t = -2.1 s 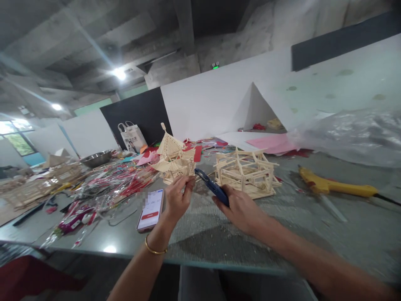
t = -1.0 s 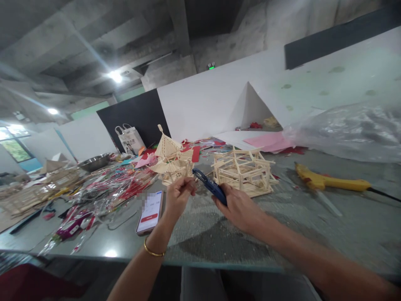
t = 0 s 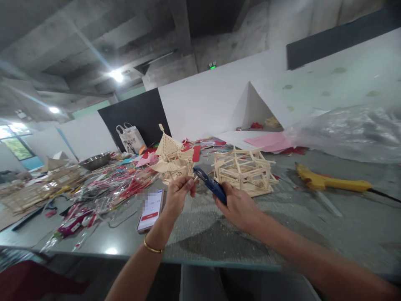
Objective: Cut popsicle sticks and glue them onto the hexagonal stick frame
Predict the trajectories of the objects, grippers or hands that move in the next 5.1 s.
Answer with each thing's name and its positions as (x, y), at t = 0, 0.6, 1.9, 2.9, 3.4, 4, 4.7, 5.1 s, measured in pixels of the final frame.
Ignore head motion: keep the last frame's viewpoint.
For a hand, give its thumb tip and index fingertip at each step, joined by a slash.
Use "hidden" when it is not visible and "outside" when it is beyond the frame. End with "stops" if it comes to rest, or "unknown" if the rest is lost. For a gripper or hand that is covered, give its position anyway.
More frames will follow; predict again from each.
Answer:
blue-handled cutter: (212, 185) (211, 186) (212, 187) (213, 189) (214, 192) (190, 200) (202, 211) (202, 211)
yellow hot glue gun: (326, 182) (326, 182) (326, 182) (326, 182) (326, 182) (326, 182) (305, 177) (290, 173)
thin wooden stick: (195, 178) (195, 180) (193, 179) (193, 178) (184, 181) (177, 172) (223, 153) (218, 163)
left hand: (194, 180)/(196, 185) (195, 181)/(197, 186) (193, 183)/(195, 184) (192, 183)/(194, 182) (182, 178)/(185, 179) (176, 173)/(176, 173) (227, 157)/(225, 160) (223, 168)/(222, 170)
right hand: (217, 197)/(218, 192) (218, 197)/(219, 192) (219, 199)/(218, 194) (216, 201)/(215, 204) (212, 201)/(215, 208) (189, 215)/(197, 202) unknown

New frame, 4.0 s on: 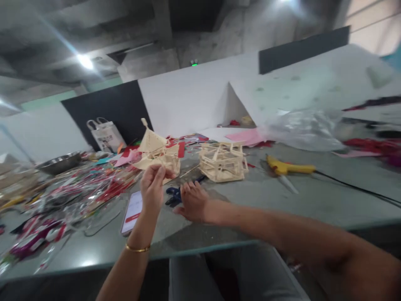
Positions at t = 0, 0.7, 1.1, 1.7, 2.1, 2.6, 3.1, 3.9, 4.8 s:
blue-handled cutter: (178, 195) (188, 202) stops
yellow hot glue gun: (286, 168) (274, 164) (265, 161) (258, 178) (256, 178) (255, 178) (255, 178) (262, 168) (250, 185)
thin wooden stick: (164, 167) (210, 146) (205, 156) (215, 163) (216, 164) (216, 164) (215, 163) (204, 159) (209, 164)
left hand: (164, 169)/(164, 168) (214, 150)/(212, 153) (210, 160)/(208, 163) (220, 169)/(216, 169) (220, 169)/(216, 169) (221, 169)/(216, 170) (223, 169)/(216, 169) (211, 162)/(206, 165) (208, 161)/(206, 166)

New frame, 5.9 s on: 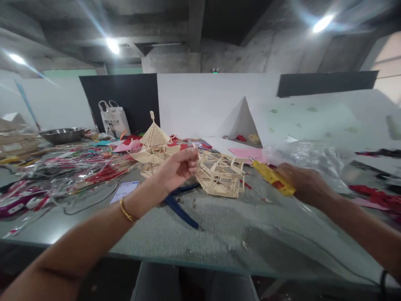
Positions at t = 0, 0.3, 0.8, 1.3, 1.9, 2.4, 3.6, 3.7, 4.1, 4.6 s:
yellow hot glue gun: (273, 178) (268, 189) (274, 186) stops
thin wooden stick: (198, 154) (199, 147) (210, 139) (235, 165) (241, 171) (244, 172) (246, 176) stops
left hand: (200, 151)/(195, 155) (204, 149)/(198, 151) (213, 142)/(208, 141) (224, 160)/(224, 160) (229, 164)/(232, 164) (230, 166)/(232, 167) (228, 168)/(231, 173) (229, 169)/(231, 173) (229, 168)/(231, 172) (233, 168)/(237, 170)
right hand: (274, 181)/(272, 182) (276, 194)/(275, 192) (241, 185)/(244, 182) (240, 193)/(241, 196) (241, 202)/(245, 203) (248, 196)/(248, 197) (258, 183)/(256, 179) (258, 183)/(256, 178) (257, 184)/(252, 179) (257, 185)/(252, 179)

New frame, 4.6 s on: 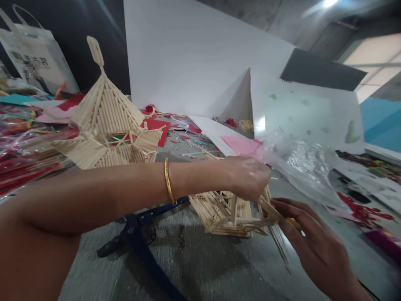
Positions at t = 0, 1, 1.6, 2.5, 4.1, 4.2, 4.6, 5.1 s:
thin wooden stick: hidden hidden hidden hidden hidden (174, 175) (171, 174) (166, 192)
left hand: (251, 192)/(252, 192) (244, 193)/(242, 197) (256, 192)/(246, 193) (250, 192)/(245, 198) unknown
right hand: (281, 222)/(271, 207) (273, 219)/(261, 206) (272, 220)/(262, 206) (274, 219)/(262, 206) outside outside (189, 291)/(181, 281) (345, 214)/(319, 181)

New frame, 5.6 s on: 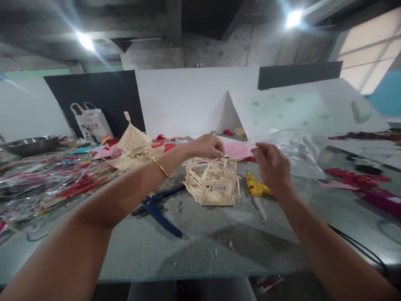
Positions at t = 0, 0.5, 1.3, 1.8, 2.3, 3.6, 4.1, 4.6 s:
thin wooden stick: (226, 156) (236, 161) (237, 164) (237, 164) (237, 164) (237, 164) (219, 112) (93, 214)
left hand: (222, 157)/(223, 160) (220, 164)/(225, 166) (216, 167)/(220, 169) (216, 168)/(220, 169) (217, 168)/(219, 170) (219, 169)/(219, 170) (196, 142)/(200, 141) (92, 225)/(93, 226)
right hand: (254, 149)/(254, 145) (246, 155)/(246, 154) (253, 150)/(251, 154) (252, 152)/(250, 155) (251, 152)/(252, 155) (254, 152)/(254, 154) (266, 161)/(257, 156) (152, 222)/(163, 195)

